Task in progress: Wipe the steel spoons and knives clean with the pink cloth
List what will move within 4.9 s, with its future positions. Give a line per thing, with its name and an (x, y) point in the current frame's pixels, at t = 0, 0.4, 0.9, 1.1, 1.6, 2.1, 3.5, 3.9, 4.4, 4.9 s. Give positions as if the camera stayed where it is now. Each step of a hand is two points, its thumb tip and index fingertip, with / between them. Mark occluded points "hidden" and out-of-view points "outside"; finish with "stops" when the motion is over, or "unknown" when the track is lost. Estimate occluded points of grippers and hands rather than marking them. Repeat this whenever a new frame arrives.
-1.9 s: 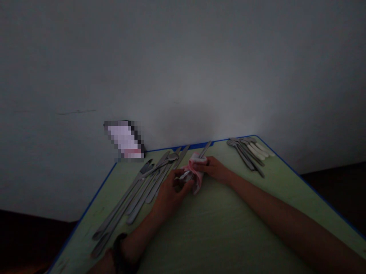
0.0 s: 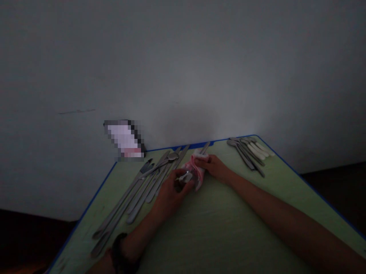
pink and white cloth: (196, 170) (197, 169) (199, 161) (203, 156) (197, 163) (197, 169) (203, 175) (203, 175) (203, 175) (195, 179)
small steel spoon: (196, 162) (197, 163) (196, 167) (197, 167) (194, 163) (191, 169) (226, 157) (228, 154) (228, 148) (230, 152)
left hand: (193, 182)/(187, 174) (189, 179)/(190, 175) (186, 177)/(190, 175) (185, 177)/(190, 175) (180, 173)/(184, 172) (170, 168)/(181, 170) (195, 190)/(199, 177) (195, 190)/(199, 177) (195, 190)/(199, 177) (178, 176)/(181, 167)
right hand: (195, 164)/(193, 165) (194, 163)/(191, 164) (204, 150)/(198, 154) (210, 144)/(204, 148) (197, 162)/(203, 142) (194, 165)/(192, 165) (225, 158)/(222, 147) (229, 162)/(226, 158) (224, 157)/(226, 151) (201, 179)/(195, 166)

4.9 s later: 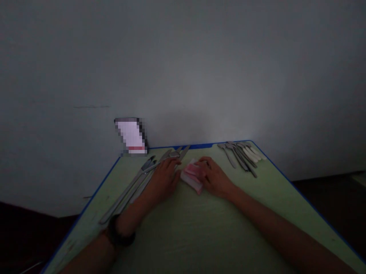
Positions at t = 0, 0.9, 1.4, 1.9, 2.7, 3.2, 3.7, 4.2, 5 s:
pink and white cloth: (194, 176) (204, 151) (208, 156) (207, 155) (206, 153) (203, 157) (200, 155) (190, 169) (192, 175)
round-bowled steel spoon: (164, 160) (165, 164) (185, 164) (190, 165) (191, 169) (194, 170) (179, 160) (174, 158) (179, 160)
left hand: (179, 172)/(182, 165) (162, 165)/(159, 169) (183, 170)/(186, 169) (185, 173)/(184, 175) (190, 180)/(192, 182) (192, 182)/(195, 186) (178, 168)/(181, 173) (174, 166)/(177, 172) (177, 166)/(183, 166)
right hand: (200, 175)/(195, 164) (208, 159)/(208, 162) (214, 160)/(211, 161) unknown

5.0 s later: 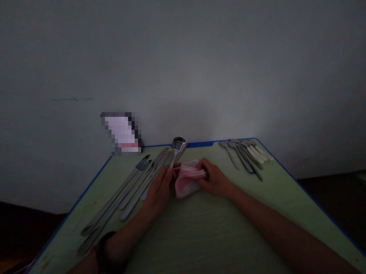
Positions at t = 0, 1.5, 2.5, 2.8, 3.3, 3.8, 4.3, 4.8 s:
pink and white cloth: (189, 178) (191, 175) (206, 157) (205, 158) (201, 160) (200, 163) (206, 157) (201, 160)
round-bowled steel spoon: (173, 162) (184, 167) (184, 170) (188, 175) (188, 177) (187, 178) (185, 173) (189, 175)
left hand: (173, 168)/(180, 167) (179, 176)/(186, 179) (183, 178)/(185, 187) (187, 183)/(188, 186) (186, 184)/(188, 189) (185, 183)/(188, 189) (182, 178)/(186, 183) (187, 183)/(190, 184)
right hand: (201, 181)/(198, 173) (203, 170)/(200, 166) (213, 153)/(211, 158) (220, 152)/(211, 153) (200, 164)/(204, 153) (203, 163)/(202, 167) (210, 153)/(207, 162) (203, 159)/(202, 163)

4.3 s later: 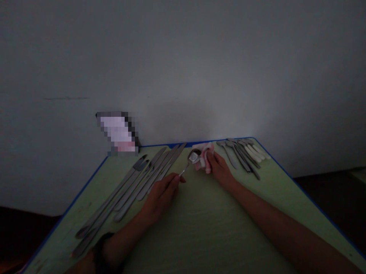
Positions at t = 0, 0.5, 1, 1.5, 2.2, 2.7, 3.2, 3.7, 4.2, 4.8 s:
pink and white cloth: (204, 157) (198, 160) (201, 162) (194, 163) (194, 160) (195, 160) (195, 159) (197, 157) (197, 162) (201, 156)
round-bowled steel spoon: (183, 173) (187, 175) (188, 177) (185, 176) (187, 178) (186, 179) (186, 178) (188, 178) (186, 179) (188, 175)
left hand: (180, 178)/(184, 183) (184, 183)/(188, 184) (187, 188)/(190, 188) (184, 186)/(188, 187) (185, 187)/(187, 192) (186, 188)/(187, 191) (186, 186)/(188, 190) (187, 188)/(188, 191) (186, 187)/(186, 192) (185, 183)/(188, 187)
right hand: (207, 152)/(205, 162) (201, 159)/(199, 163) (200, 160)/(200, 165) (203, 158)/(197, 163) (198, 163)/(195, 161) (202, 156)/(197, 164) (199, 160)/(197, 163) (202, 156)/(199, 161) (197, 165)/(197, 161) (203, 155)/(200, 159)

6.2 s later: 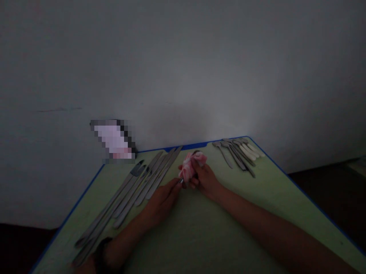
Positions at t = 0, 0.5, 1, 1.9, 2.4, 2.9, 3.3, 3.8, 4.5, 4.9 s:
pink and white cloth: (191, 166) (194, 162) (199, 155) (199, 157) (187, 168) (197, 159) (194, 159) (193, 164) stops
round-bowled steel spoon: (182, 180) (183, 178) (185, 176) (186, 177) (184, 172) (184, 179) (179, 175) (177, 179) (184, 179) (183, 179)
left hand: (181, 185)/(185, 188) (181, 185)/(185, 188) (183, 188)/(187, 188) (182, 187)/(188, 189) (182, 186)/(184, 194) (183, 190)/(181, 200) (172, 182)/(166, 201) (170, 182)/(162, 200) (182, 188)/(176, 204) (181, 188)/(176, 205)
right hand: (193, 158)/(185, 167) (196, 158)/(187, 161) (199, 154)/(197, 157) (202, 154)/(197, 157) (188, 166)/(187, 169) (198, 156)/(195, 157) (198, 156)/(195, 157) (191, 162)/(192, 166) (197, 157)/(195, 163) (193, 163)/(191, 161)

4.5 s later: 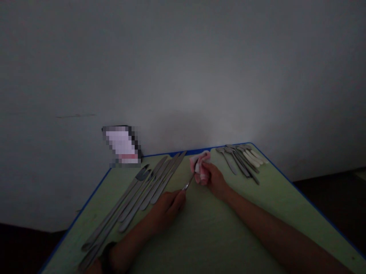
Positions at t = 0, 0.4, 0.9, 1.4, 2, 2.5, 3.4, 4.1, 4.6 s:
pink and white cloth: (200, 167) (200, 167) (199, 169) (201, 172) (200, 172) (200, 173) (199, 172) (192, 176) (196, 173)
left hand: (187, 192)/(181, 210) (186, 193)/(180, 211) (188, 195)/(181, 212) (188, 197)/(181, 213) (188, 196)/(180, 213) (188, 198)/(178, 214) (185, 196)/(176, 215) (190, 196)/(185, 210) (190, 201)/(180, 220)
right hand: (202, 162)/(199, 169) (198, 168)/(196, 166) (199, 165)/(196, 169) (199, 172)/(196, 167) (196, 167)/(194, 168) (196, 171)/(193, 168) (197, 170)/(197, 168) (195, 166)/(190, 174) (199, 164)/(193, 169)

